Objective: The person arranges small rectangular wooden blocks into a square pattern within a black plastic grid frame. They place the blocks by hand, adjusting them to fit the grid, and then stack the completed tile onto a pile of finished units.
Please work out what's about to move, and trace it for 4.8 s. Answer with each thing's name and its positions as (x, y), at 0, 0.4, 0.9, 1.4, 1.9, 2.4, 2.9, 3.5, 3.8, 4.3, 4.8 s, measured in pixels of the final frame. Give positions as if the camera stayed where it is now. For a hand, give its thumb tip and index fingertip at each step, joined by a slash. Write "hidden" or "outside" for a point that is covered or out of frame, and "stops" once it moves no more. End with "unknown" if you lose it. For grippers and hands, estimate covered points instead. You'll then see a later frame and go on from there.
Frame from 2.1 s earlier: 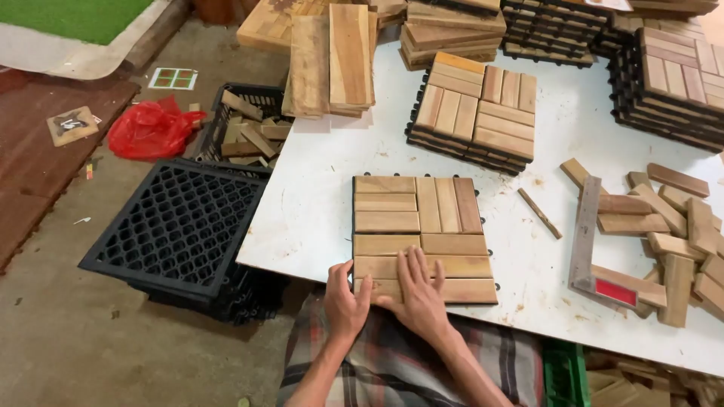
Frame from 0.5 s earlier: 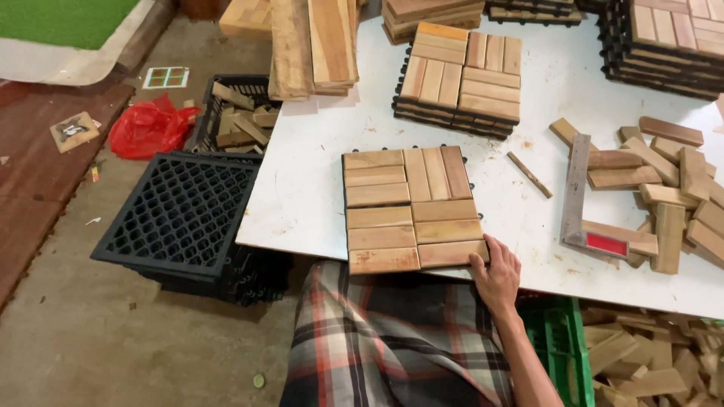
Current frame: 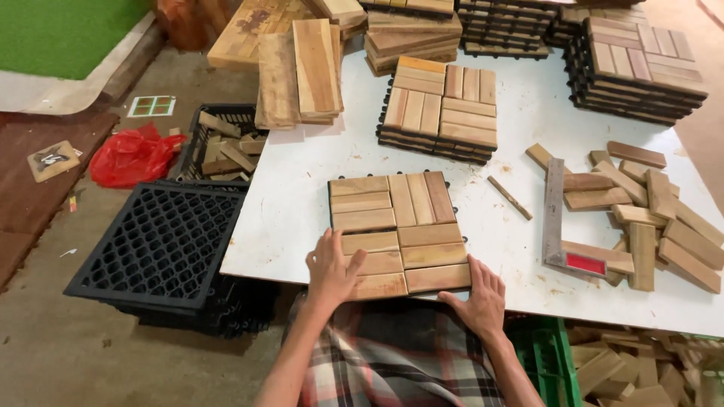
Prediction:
wooden slat with reddish stain: (376, 286) (372, 289) (382, 292) (416, 286) (415, 286) (420, 281) (448, 271) stops
light brown wooden slat: (374, 263) (369, 265) (376, 269) (398, 272) (397, 271) (401, 268) (426, 267) stops
yellowish wooden slat: (370, 242) (365, 244) (368, 248) (380, 257) (379, 256) (383, 254) (404, 262) stops
left hand: (361, 255)/(345, 232) (349, 255)/(336, 234) (346, 261)/(339, 248) (362, 284)/(351, 270) (363, 282)/(352, 271) (318, 233)/(299, 224) (331, 258)/(324, 255) (333, 264)/(324, 260) stops
right hand: (440, 294)/(471, 256) (440, 294)/(471, 257) (448, 283)/(477, 243) (461, 263)/(474, 244) (456, 264)/(467, 244) (446, 251)/(466, 239) (456, 252)/(461, 244) stops

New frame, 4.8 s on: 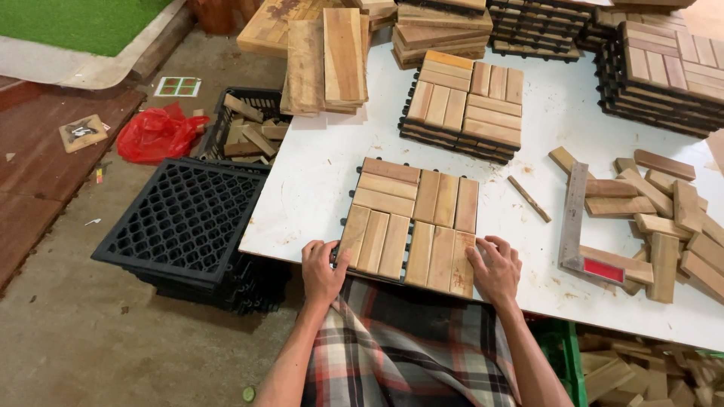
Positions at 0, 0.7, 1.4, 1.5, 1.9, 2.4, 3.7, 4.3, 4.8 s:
right hand: (467, 249)/(475, 243) (467, 248)/(475, 243) (467, 248)/(474, 243) (467, 249)/(474, 243) (467, 249)/(475, 242) (467, 249)/(474, 242) (393, 272)/(435, 237) (414, 267)/(411, 250) (416, 272)/(433, 248)

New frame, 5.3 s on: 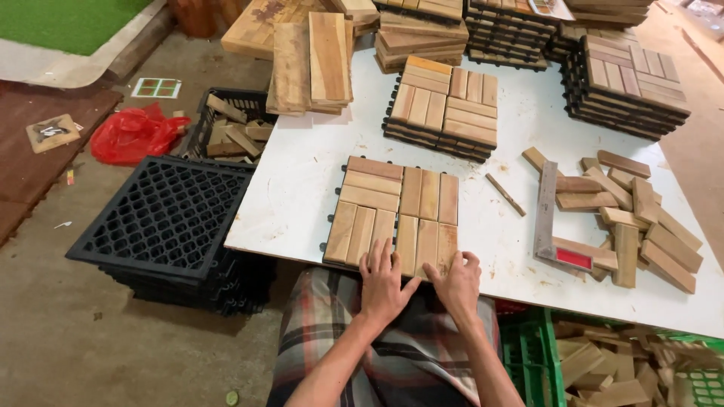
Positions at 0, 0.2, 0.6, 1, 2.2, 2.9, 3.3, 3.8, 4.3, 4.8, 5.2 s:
wooden slat with reddish stain: (447, 251) (445, 254) (440, 257) (436, 257) (440, 255) (439, 250) (422, 251) (417, 289) (409, 265) (404, 278) (405, 276)
light brown wooden slat: (427, 248) (427, 248) (417, 249) (414, 246) (421, 247) (416, 254) (409, 269) (381, 269) (352, 261) (369, 263) (413, 239)
yellowish wooden slat: (406, 244) (402, 244) (399, 242) (393, 241) (407, 244) (399, 254) (392, 284) (361, 284) (334, 279) (348, 278) (381, 286)
left hand: (420, 278)/(396, 255) (428, 284)/(417, 265) (422, 273)/(417, 259) (425, 267)/(418, 256) (427, 260)/(405, 247) (400, 271)/(393, 262) (415, 286)/(398, 275) (387, 285)/(366, 275) (361, 277)/(337, 271) (375, 278)/(349, 268) (406, 294)/(389, 282)
right hand: (423, 266)/(458, 253) (429, 268)/(457, 256) (430, 270)/(449, 250) (434, 264)/(453, 247) (431, 264)/(447, 255) (419, 266)/(432, 257) (432, 272)/(431, 264) (416, 269)/(414, 263) (399, 282)/(405, 253) (405, 276)/(402, 260) (421, 247)/(414, 235)

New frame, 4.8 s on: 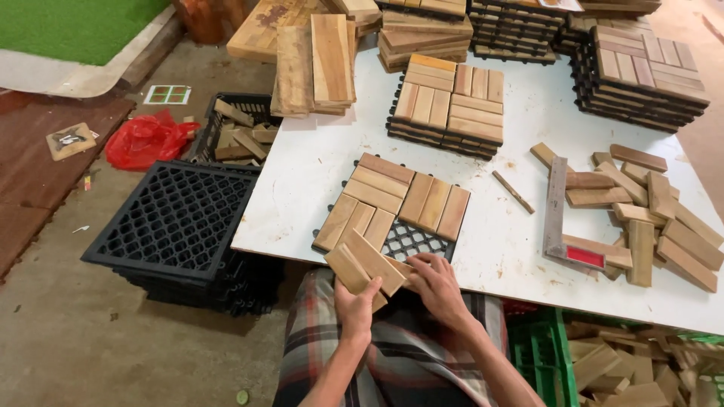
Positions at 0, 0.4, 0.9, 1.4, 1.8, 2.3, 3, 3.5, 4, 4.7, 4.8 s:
wooden slat with reddish stain: (407, 277) (408, 275) (408, 275) (407, 276) (423, 275) (446, 267) stops
light brown wooden slat: (374, 262) (419, 239) (408, 254) (413, 255) (423, 253) (440, 249) stops
yellowish wooden slat: (353, 277) (386, 285) (381, 278) (424, 240) (423, 234) (434, 229) stops
left hand: (379, 278)/(354, 267) (411, 293)/(394, 281) (377, 272)/(383, 263) (347, 233)/(336, 225) (352, 264)/(327, 244) (408, 290)/(389, 246) (413, 290)/(403, 251) (417, 283)/(403, 245) (415, 274)/(399, 240) (406, 249)/(390, 226) (406, 249)/(390, 225)
right hand: (410, 275)/(407, 260) (426, 246)/(420, 234) (406, 273)/(406, 245) (428, 256)/(425, 238) (424, 243)/(418, 231) (404, 271)/(408, 242) (411, 256)/(412, 233) (406, 236)/(417, 223) (409, 235)/(416, 217) (406, 233)/(401, 214) (405, 227)/(402, 210)

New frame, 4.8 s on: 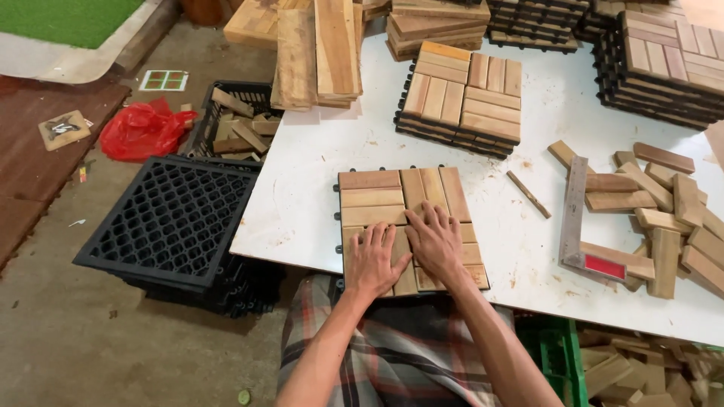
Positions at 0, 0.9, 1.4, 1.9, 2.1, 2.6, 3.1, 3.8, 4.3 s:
left hand: (410, 256)/(394, 229) (410, 253)/(392, 229) (397, 251)/(384, 229) (364, 240)/(382, 229) (362, 246)/(381, 231) (366, 252)/(379, 235) (368, 257)/(370, 240) stops
right hand: (410, 231)/(407, 213) (407, 206)/(403, 190) (457, 233)/(468, 214) (392, 254)/(398, 227) (388, 254)/(394, 231) (399, 251)/(403, 230) (437, 268)/(448, 239) (424, 265)/(444, 235) (415, 279)/(442, 237)

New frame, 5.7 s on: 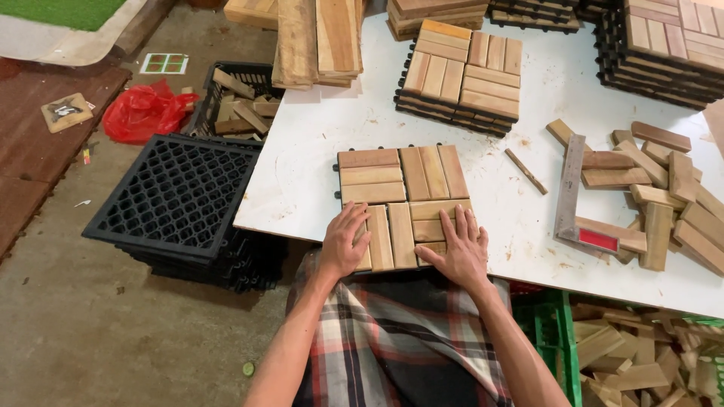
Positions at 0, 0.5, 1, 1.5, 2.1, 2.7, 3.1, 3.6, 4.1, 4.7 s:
left hand: (370, 234)/(370, 216) (371, 233)/(370, 216) (371, 234)/(371, 216) (370, 235)/(371, 217) (371, 236)/(370, 218) (370, 236)/(371, 218) (370, 236)/(371, 219) (370, 235)/(371, 218) (369, 238)/(370, 220) (413, 272)/(411, 239)

